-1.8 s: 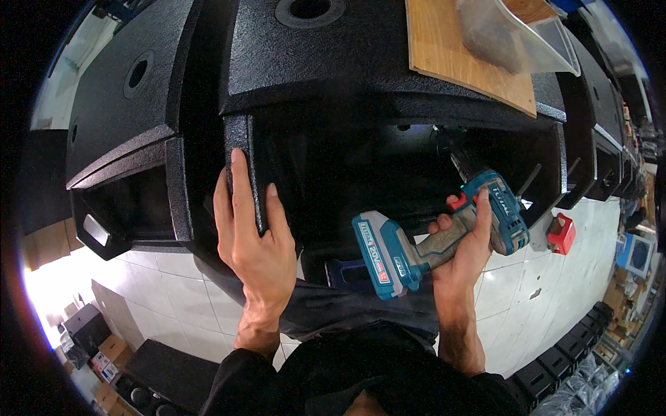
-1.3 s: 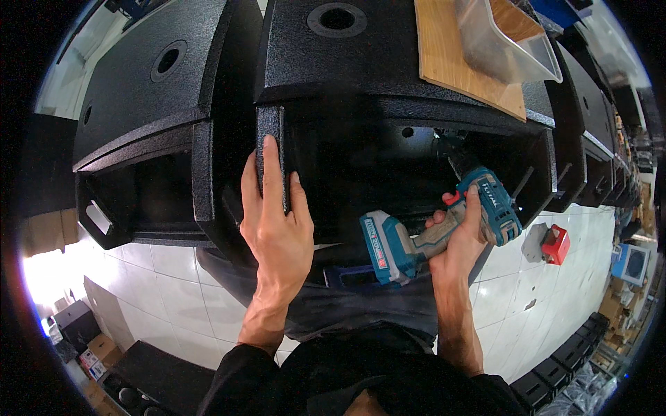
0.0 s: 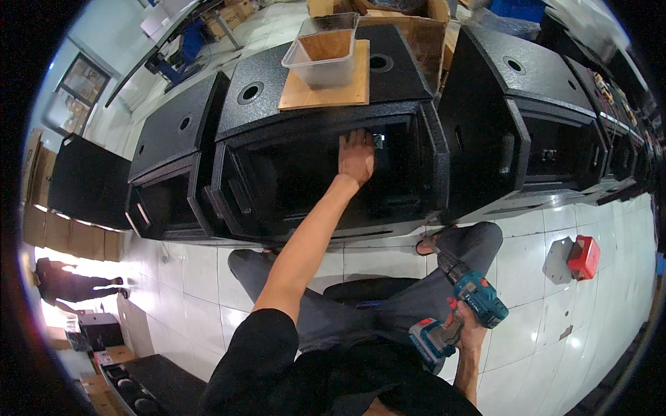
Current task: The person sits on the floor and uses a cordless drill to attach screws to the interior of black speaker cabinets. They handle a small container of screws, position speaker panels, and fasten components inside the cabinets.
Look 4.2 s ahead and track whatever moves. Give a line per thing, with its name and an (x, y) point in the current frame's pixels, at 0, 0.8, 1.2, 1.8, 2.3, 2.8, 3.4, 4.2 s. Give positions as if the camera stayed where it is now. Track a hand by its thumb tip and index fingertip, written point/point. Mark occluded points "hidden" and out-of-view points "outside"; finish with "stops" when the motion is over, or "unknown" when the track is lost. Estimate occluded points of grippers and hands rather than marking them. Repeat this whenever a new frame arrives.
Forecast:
teal cordless drill: (460, 312) (521, 311) (534, 328) (546, 327) (546, 313) (547, 292) (545, 283) (536, 280)
left hand: (364, 155)/(363, 137) (376, 160)/(382, 166) (392, 166)/(372, 164) (379, 173)/(354, 166) (374, 184)/(347, 176) (381, 194)/(359, 186) (385, 202)/(372, 198) (222, 94)/(213, 105)
right hand: (458, 303)/(461, 294) (524, 299)/(516, 300) (534, 319)/(535, 310) (550, 317)/(550, 311) (554, 301)/(551, 297) (559, 277)/(552, 278) (556, 268)/(544, 268) (542, 257)/(535, 258)

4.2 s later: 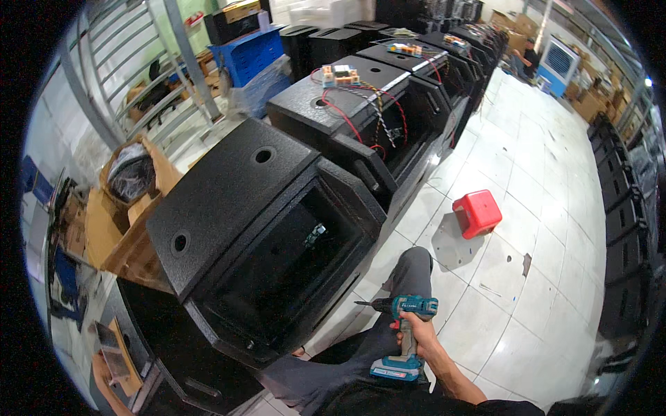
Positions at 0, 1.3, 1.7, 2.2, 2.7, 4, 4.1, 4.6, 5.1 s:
teal cordless drill: (406, 329) (402, 323) (405, 325) (403, 335) (394, 343) (394, 348) (395, 348) (402, 343) (422, 328)
small screw: hidden hidden hidden (306, 302) (297, 311) (297, 314) (298, 313) (313, 305) (352, 268)
left hand: (106, 329)/(106, 338) (215, 349)/(213, 342) (309, 322)/(312, 323) (291, 305)/(296, 304) (288, 309)/(293, 306) (289, 314)/(294, 311) (290, 314)/(294, 311) (299, 305)/(307, 299) (309, 241)/(300, 232)
right hand: (392, 308)/(392, 309) (401, 308)/(398, 310) (403, 312)/(400, 313) (399, 338)/(391, 325) (388, 344)/(382, 330) (390, 349)/(382, 333) (391, 349)/(383, 333) (404, 343)/(391, 333) (434, 322)/(414, 314)

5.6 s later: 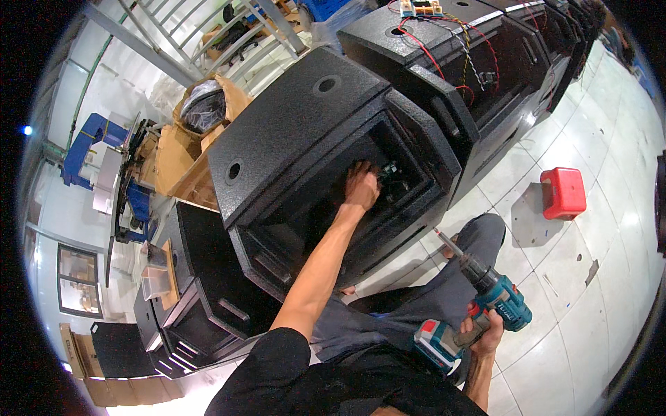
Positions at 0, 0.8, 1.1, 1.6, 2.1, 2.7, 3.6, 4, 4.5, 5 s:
teal cordless drill: (481, 316) (462, 288) (447, 258) (414, 213) (406, 207) (406, 203) (408, 202) (407, 201) stops
small circuit board: (388, 172) (363, 154) (363, 154) (368, 156) (369, 153) (370, 153) (371, 153) (372, 154) (375, 158) (378, 158)
small screw: (435, 229) (394, 191) (402, 164) hidden hidden hidden hidden hidden hidden hidden
left hand: (377, 182)/(375, 169) (353, 173)/(349, 160) (358, 177)/(351, 159) (359, 177)/(353, 163) (361, 174)/(355, 161) (362, 176)/(355, 159) (363, 178)/(357, 162) (363, 178)/(357, 162) (370, 174)/(361, 159) (373, 174)/(363, 159)
right hand: (494, 311)/(476, 301) (474, 285)/(458, 273) (454, 234)/(448, 230) (416, 186)/(418, 185) (405, 176)/(406, 177) (404, 171)/(405, 173) (405, 171)/(405, 172) (404, 169)/(406, 171) (403, 164)/(405, 168) (404, 162)/(406, 166)

